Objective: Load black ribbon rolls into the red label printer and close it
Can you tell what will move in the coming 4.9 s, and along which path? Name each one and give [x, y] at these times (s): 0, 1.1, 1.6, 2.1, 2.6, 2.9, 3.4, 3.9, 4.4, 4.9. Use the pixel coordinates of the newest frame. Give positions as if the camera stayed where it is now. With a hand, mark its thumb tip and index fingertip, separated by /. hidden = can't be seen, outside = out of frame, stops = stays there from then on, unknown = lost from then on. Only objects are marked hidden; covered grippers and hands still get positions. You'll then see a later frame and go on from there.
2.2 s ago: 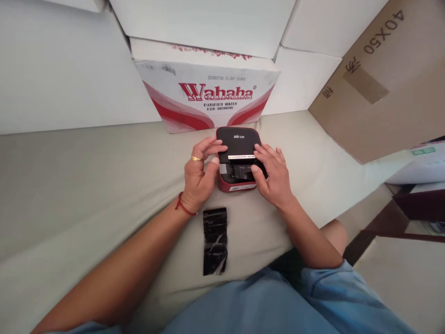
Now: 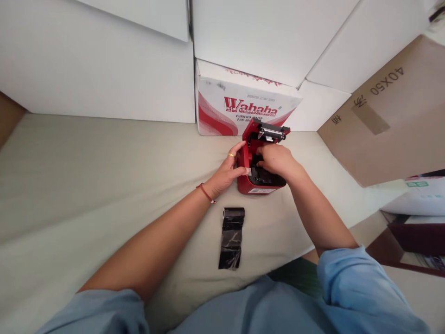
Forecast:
black ribbon roll: [261, 170] [267, 235] stops
black ribbon roll: [232, 235] [232, 235] [227, 244] [269, 171] [261, 164] [260, 170] [259, 170] [260, 163] [261, 169] [264, 176]
left hand: [248, 171]/[245, 142] [249, 171]/[246, 142] [249, 171]/[246, 142] [249, 171]/[246, 142] [249, 171]/[246, 142] [249, 171]/[246, 142] [249, 169]/[246, 142] [263, 189]/[274, 181] [260, 190]/[273, 188] [260, 188]/[270, 176]
right hand: [259, 163]/[255, 159] [257, 210]/[252, 213] [236, 226]/[231, 216] [271, 163]/[266, 154] [261, 158]/[256, 151] [263, 161]/[257, 157] [269, 199]/[257, 181] [275, 191]/[264, 185] [295, 125]/[279, 123] [271, 178]/[272, 163]

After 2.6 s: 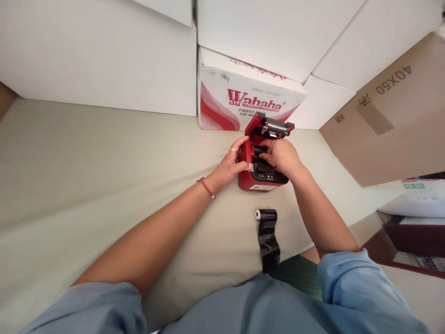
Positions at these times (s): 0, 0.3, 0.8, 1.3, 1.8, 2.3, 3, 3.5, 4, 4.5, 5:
black ribbon roll: [263, 161] [262, 166] [261, 166] [263, 159] [263, 165] [266, 172] [266, 174] [266, 174] [260, 167] [283, 166] [237, 218]
left hand: [250, 167]/[248, 137] [250, 166]/[248, 137] [251, 164]/[249, 137] [265, 186]/[276, 177] [261, 186]/[275, 184] [262, 184]/[273, 172] [252, 168]/[242, 130] [252, 169]/[243, 131] [251, 169]/[245, 135] stops
right hand: [263, 154]/[258, 146] [266, 157]/[259, 153] [270, 195]/[259, 177] [277, 188]/[266, 182] [299, 121]/[283, 118] [273, 174]/[275, 160] [271, 186]/[271, 168] [277, 192]/[267, 182] [268, 154]/[261, 157] [288, 168]/[278, 160] [268, 198]/[259, 195]

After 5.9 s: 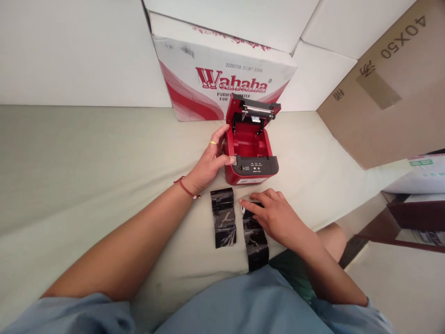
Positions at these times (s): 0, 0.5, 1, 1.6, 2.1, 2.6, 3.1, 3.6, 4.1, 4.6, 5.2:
black ribbon roll: [254, 231] [267, 171] [249, 156] [243, 156] [249, 158] [248, 154] [253, 159] [253, 159] [253, 159] [253, 159] [249, 153]
left hand: [236, 161]/[231, 126] [236, 160]/[229, 123] [236, 160]/[231, 125] [236, 160]/[231, 125] [242, 165]/[251, 149] [246, 175]/[257, 174] [245, 172]/[255, 155] [235, 157]/[225, 120] [235, 161]/[224, 116] [236, 160]/[227, 120] [235, 160]/[233, 125]
right hand: [255, 211]/[239, 202] [274, 169]/[265, 149] [252, 138]/[243, 133] [256, 186]/[248, 163] [253, 192]/[247, 168] [278, 99]/[269, 95] [259, 160]/[257, 146] [262, 160]/[257, 145] [264, 180]/[253, 173] [260, 134]/[255, 142] [253, 149]/[249, 141]

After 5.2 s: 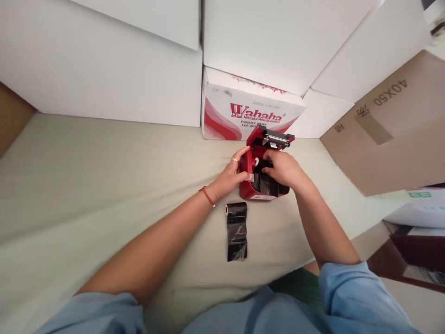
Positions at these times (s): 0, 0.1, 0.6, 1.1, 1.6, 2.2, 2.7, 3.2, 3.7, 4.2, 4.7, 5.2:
black ribbon roll: [265, 173] [266, 171] [279, 242] [271, 245] stops
black ribbon roll: [236, 229] [236, 229] [236, 229] [237, 230] [236, 245] [273, 172] [262, 167] [261, 174] [265, 175] [271, 171] [267, 174] [271, 182]
left hand: [250, 177]/[250, 147] [250, 177]/[249, 147] [251, 176]/[250, 146] [250, 177]/[250, 146] [251, 176]/[250, 146] [250, 176]/[249, 146] [250, 177]/[249, 147] [250, 177]/[249, 147] [248, 175]/[249, 148] [260, 191]/[278, 189] [258, 197]/[272, 195] [259, 198]/[273, 194]
right hand: [265, 168]/[262, 161] [268, 170]/[267, 164] [284, 230]/[280, 224] [237, 207]/[229, 203] [234, 225]/[229, 216] [274, 169]/[269, 161] [264, 161]/[261, 154] [264, 181]/[256, 171] [271, 206]/[264, 187] [272, 203]/[264, 188] [293, 130]/[280, 127] [271, 186]/[270, 169]

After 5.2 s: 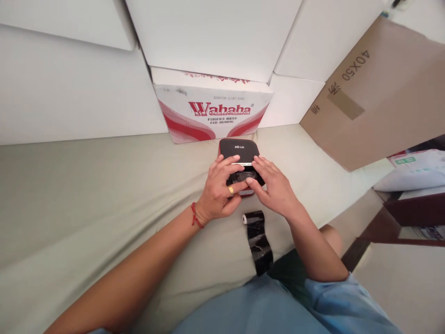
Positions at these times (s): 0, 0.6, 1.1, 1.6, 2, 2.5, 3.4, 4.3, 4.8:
black ribbon roll: [257, 238] [257, 238] [257, 238] [257, 238] [257, 238] [257, 238] [254, 243] [242, 166] [241, 170]
black ribbon roll: [241, 177] [240, 175] [240, 175] [240, 175] [240, 169] [252, 191] [193, 252] stops
left hand: [237, 194]/[249, 188] [227, 174]/[227, 152] [226, 175]/[215, 138] [225, 176]/[215, 140] [226, 176]/[222, 144] stops
right hand: [246, 180]/[246, 164] [246, 180]/[246, 164] [258, 191]/[248, 183] [261, 159]/[253, 170] [242, 165]/[236, 161] [250, 204]/[244, 192] [257, 223]/[250, 219] [243, 158]/[239, 151] [239, 161]/[235, 153]

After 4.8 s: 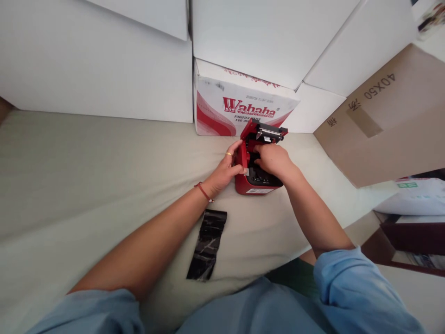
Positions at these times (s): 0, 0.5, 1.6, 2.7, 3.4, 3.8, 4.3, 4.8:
black ribbon roll: [259, 169] [257, 169] [262, 171] [259, 178] [259, 178] [257, 169] [276, 178] [263, 245]
left hand: [246, 171]/[243, 140] [245, 170]/[244, 141] [256, 179]/[264, 182] [245, 168]/[236, 133] [247, 172]/[239, 136] [246, 171]/[243, 138] stops
right hand: [258, 160]/[254, 152] [266, 196]/[258, 180] [284, 129]/[270, 135] [265, 177]/[264, 159] [278, 167]/[268, 168] [260, 162]/[255, 159] [281, 182]/[282, 175] [251, 215]/[247, 215]

